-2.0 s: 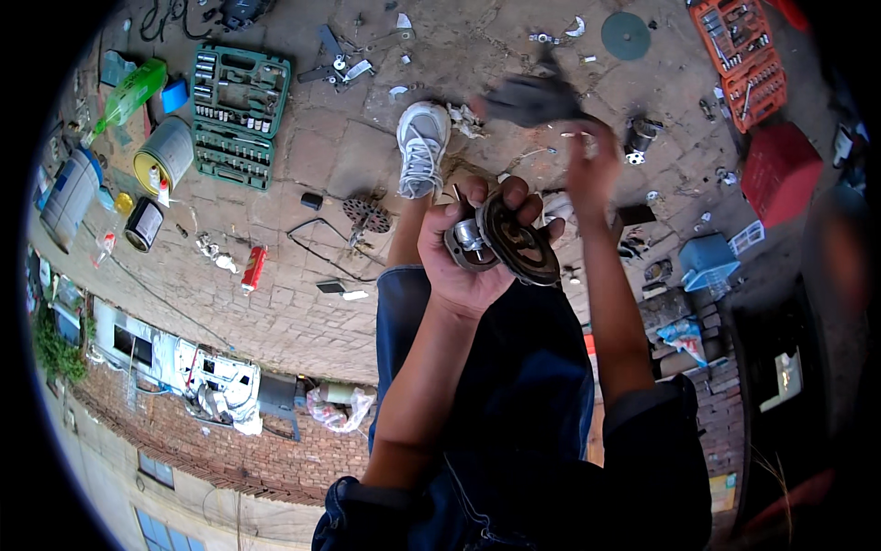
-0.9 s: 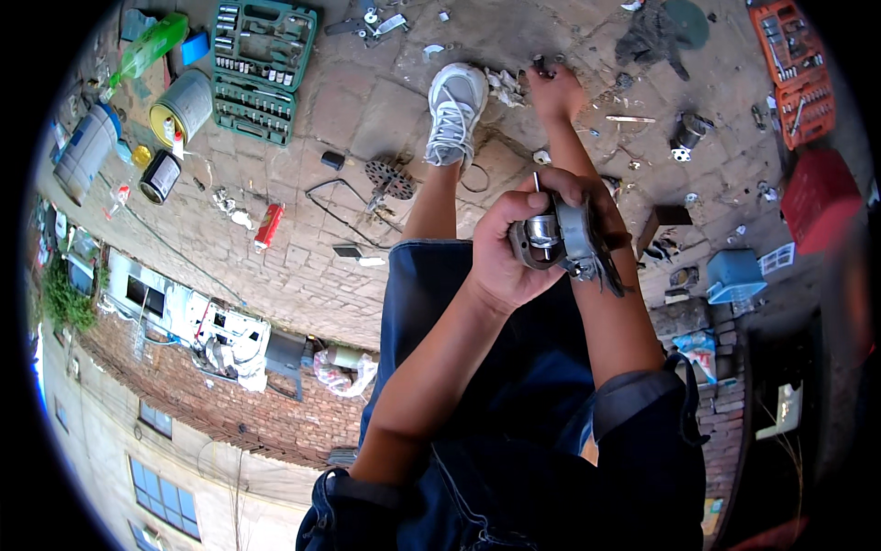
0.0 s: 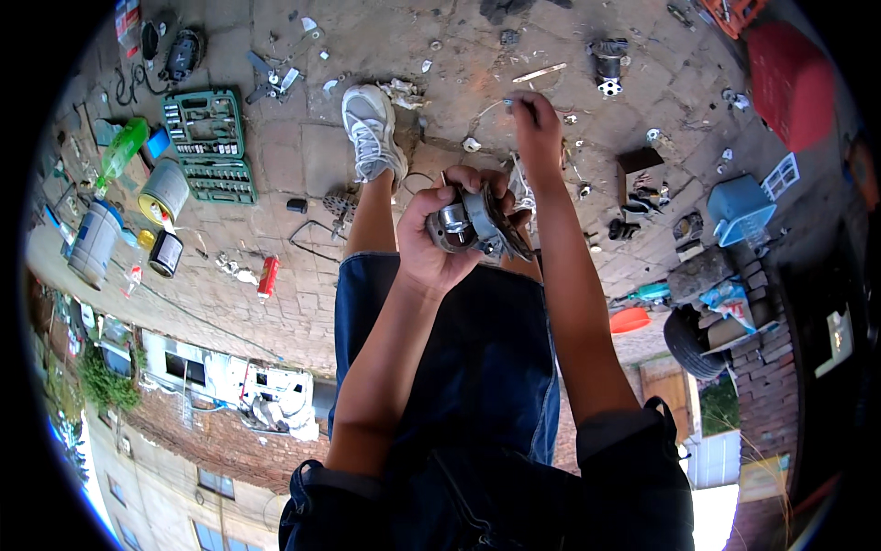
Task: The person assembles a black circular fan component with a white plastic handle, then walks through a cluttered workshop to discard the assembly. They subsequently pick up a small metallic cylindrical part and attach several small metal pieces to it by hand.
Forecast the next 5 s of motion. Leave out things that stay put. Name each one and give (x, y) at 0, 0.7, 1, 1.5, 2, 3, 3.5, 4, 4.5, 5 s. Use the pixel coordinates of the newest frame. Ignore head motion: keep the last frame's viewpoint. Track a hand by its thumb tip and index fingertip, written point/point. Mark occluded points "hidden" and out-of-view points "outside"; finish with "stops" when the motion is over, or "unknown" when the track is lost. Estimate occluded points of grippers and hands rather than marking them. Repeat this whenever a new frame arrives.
round metal motor assembly: (479, 225) (485, 217) (507, 203) (520, 192) (525, 187) (600, 442) (653, 453) (665, 417) (644, 323) (623, 296)
small dark metal part: (530, 110) (517, 48) (521, 58) hidden hidden hidden hidden hidden hidden hidden
small elongated metal part: (679, 15) (679, 15) (679, 15) (675, 15) (649, 68) hidden hidden hidden hidden hidden
left hand: (439, 192)/(468, 190) (448, 186)/(480, 184) (474, 166)/(499, 166) (486, 158)/(513, 161) (497, 153)/(519, 157) (593, 412)/(608, 391) (664, 433)/(667, 412) (686, 388)/(678, 403) (662, 290)/(646, 304) (627, 263)/(626, 281)
right hand: (512, 100)/(514, 97) (516, 60)/(515, 52) (505, 56)/(501, 46) (649, 19)/(672, 14) (631, 60)/(644, 68) (634, 439)/(631, 438) (665, 447)/(671, 445) (684, 426)/(689, 407) (576, 214)/(591, 214) (569, 190)/(578, 192)

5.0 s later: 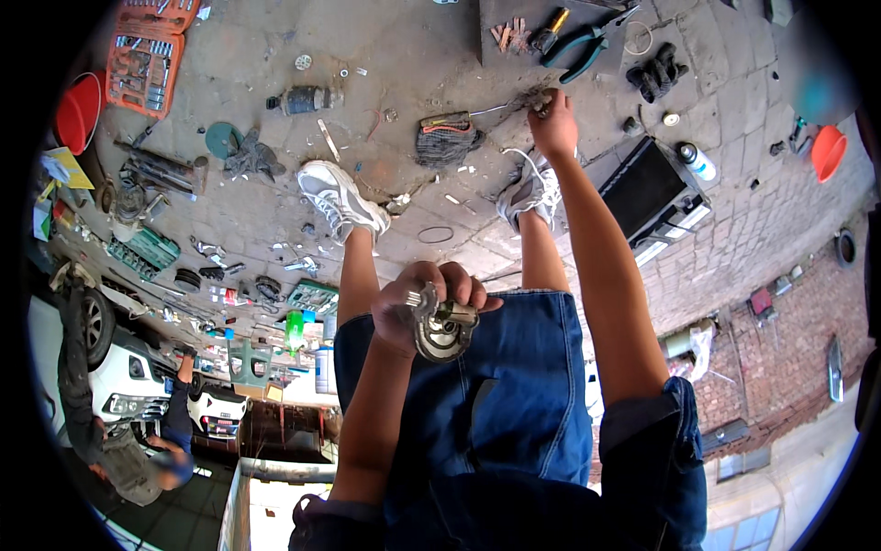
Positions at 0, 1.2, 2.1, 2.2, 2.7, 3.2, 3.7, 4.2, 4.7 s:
round metal motor assembly: (440, 324) (320, 308) (280, 324) (279, 325) (290, 318) (306, 308) (317, 302) (319, 299) (321, 293)
black cylindrical motor with white end: (306, 99) (306, 99) (230, 54) (233, 40) (224, 34) stops
flat shiny metal bracket: outside outside outside outside outside outside outside outside (367, 45)
small silver ring fitting: (538, 102) (381, 89) hidden hidden hidden hidden hidden hidden hidden
left hand: (406, 283)/(435, 300) (280, 287)/(322, 280) (266, 303)/(275, 292) (266, 302)/(271, 289) (272, 295)/(289, 286) (284, 291)/(304, 275) (296, 283)/(316, 270) (298, 279)/(322, 253) (304, 283)/(312, 245)
right hand: (533, 110)/(549, 97) (369, 99)/(371, 74) (257, 70)/(280, 45) (267, 54)/(280, 24) (314, 41)/(322, 25) (352, 128)/(352, 124) outside outside (380, 39)/(398, 24)

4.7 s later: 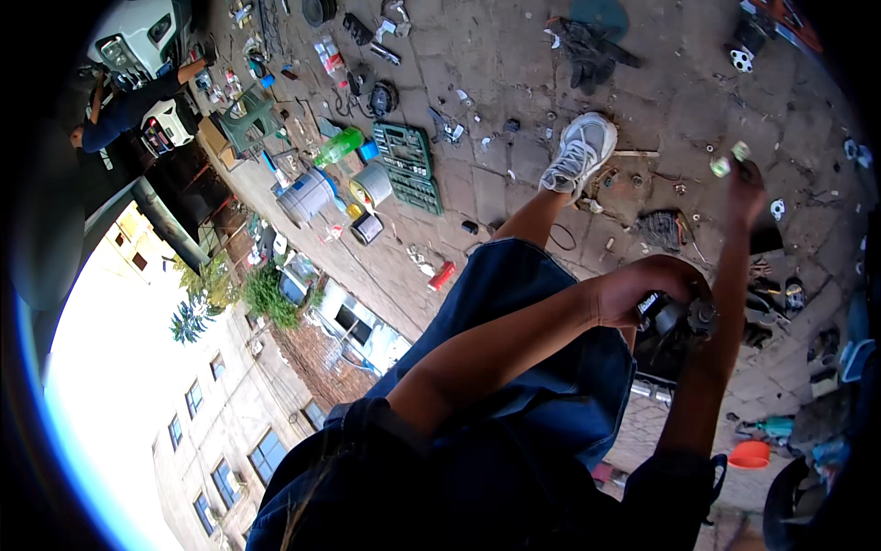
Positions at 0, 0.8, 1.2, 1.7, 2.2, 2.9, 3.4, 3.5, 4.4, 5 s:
round metal motor assembly: (674, 320) (674, 311) (682, 322) (685, 324) (696, 319) (694, 431) (679, 516) (678, 525) outside hidden
round silver metal plate: hidden hidden hidden hidden (797, 215) (655, 543) outside outside hidden hidden
left hand: (682, 307)/(707, 303) (671, 273)/(698, 291) (683, 282)/(705, 300) (691, 290)/(711, 305) (700, 287)/(721, 299) (711, 414)/(718, 425) (692, 508)/(698, 515) (692, 519)/(696, 525) (764, 532)/(762, 540) unknown
right hand: (727, 156)/(736, 161) (770, 204)/(784, 212) (769, 198)/(776, 206) (834, 150)/(843, 150) (774, 198)/(773, 198) (645, 475)/(655, 486) (633, 526)/(648, 536) (630, 539)/outside unknown

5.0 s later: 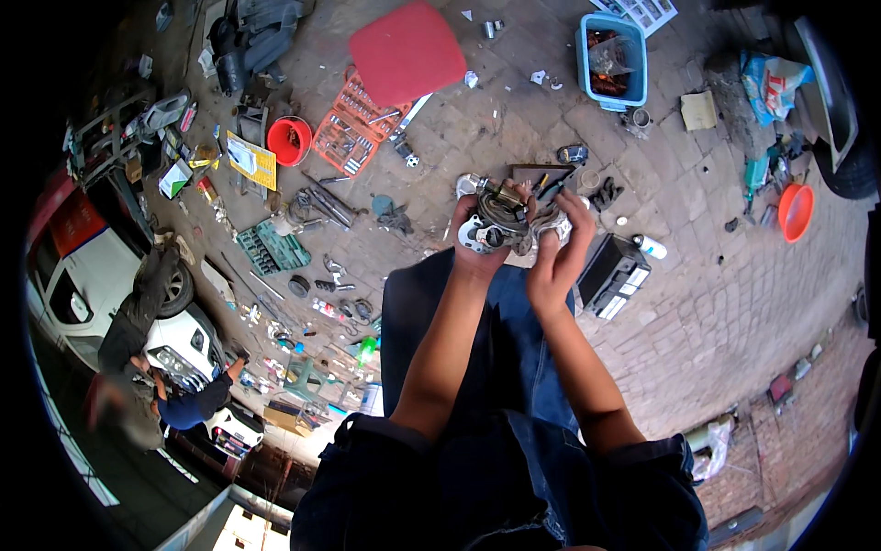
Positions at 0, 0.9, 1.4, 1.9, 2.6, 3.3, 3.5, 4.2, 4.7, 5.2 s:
round metal motor assembly: (501, 211) (466, 128) (469, 125) (495, 159) (504, 187) (556, 225) (576, 239) (672, 305) (719, 328) (791, 333)
round silver metal plate: (478, 236) (444, 134) (450, 119) (481, 151) (485, 184) (537, 225) (557, 239) (659, 305) (697, 324) (774, 320)
shiny metal cylinder: (493, 28) (494, 30) (485, 84) (529, 193) (522, 216) (562, 235) (579, 251) (695, 335) (722, 348) (781, 347)
left hand: (470, 195)/(501, 181) (457, 115)/(472, 111) (454, 113)/(474, 115) (481, 141)/(497, 148) (493, 165)/(509, 167) (550, 200)/(566, 205) (571, 214)/(588, 222) (677, 284)/(683, 292) (719, 306)/(720, 311) (794, 311)/(784, 317)
right hand: (545, 230)/(566, 200) (491, 44)/(507, 27) (476, 94)/(491, 81) (519, 206)/(532, 195) (524, 215)/(516, 216) (558, 225)/(557, 220) (581, 234)/(578, 236) (693, 329)/(691, 327) (725, 345)/(723, 343) (789, 356)/(788, 349)

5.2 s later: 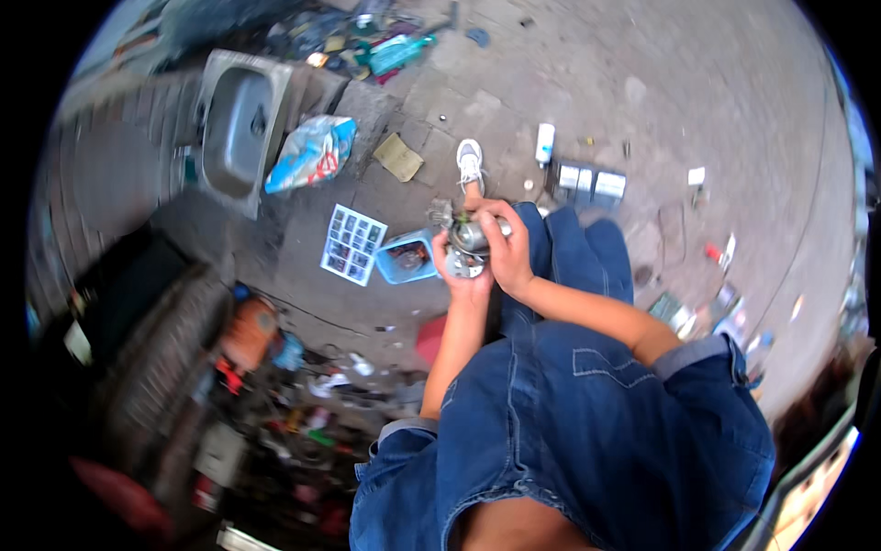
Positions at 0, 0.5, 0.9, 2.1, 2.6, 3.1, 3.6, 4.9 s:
round metal motor assembly: (460, 231) (530, 81) outside (768, 147) (725, 157) (695, 145) (688, 139) (725, 155)
round silver metal plate: (464, 264) (482, 108) outside (759, 121) (723, 142) (698, 137) (693, 132) (725, 142)
shiny metal cylinder: (485, 231) (563, 106) (661, 23) (775, 168) (722, 165) (690, 153) (684, 145) (724, 166)
curved olive metal piece: (626, 149) (626, 149) (626, 149) (626, 149) (626, 149) (626, 149) (609, 154) (755, 185)
left hand: (440, 233)/(460, 215) (494, 62)/(521, 75) outside/(617, 4) (760, 135)/(760, 152) (722, 150)/(719, 159) (695, 144)/(696, 154) (691, 139)/(687, 145) (728, 149)/(729, 165)
right hand: (484, 219)/(478, 222) (571, 96)/(565, 93) (670, 21)/(667, 24) (775, 178)/(772, 176) (728, 176)/(724, 174) (663, 177)/(659, 173) (612, 152)/(595, 153) (748, 170)/(753, 184)

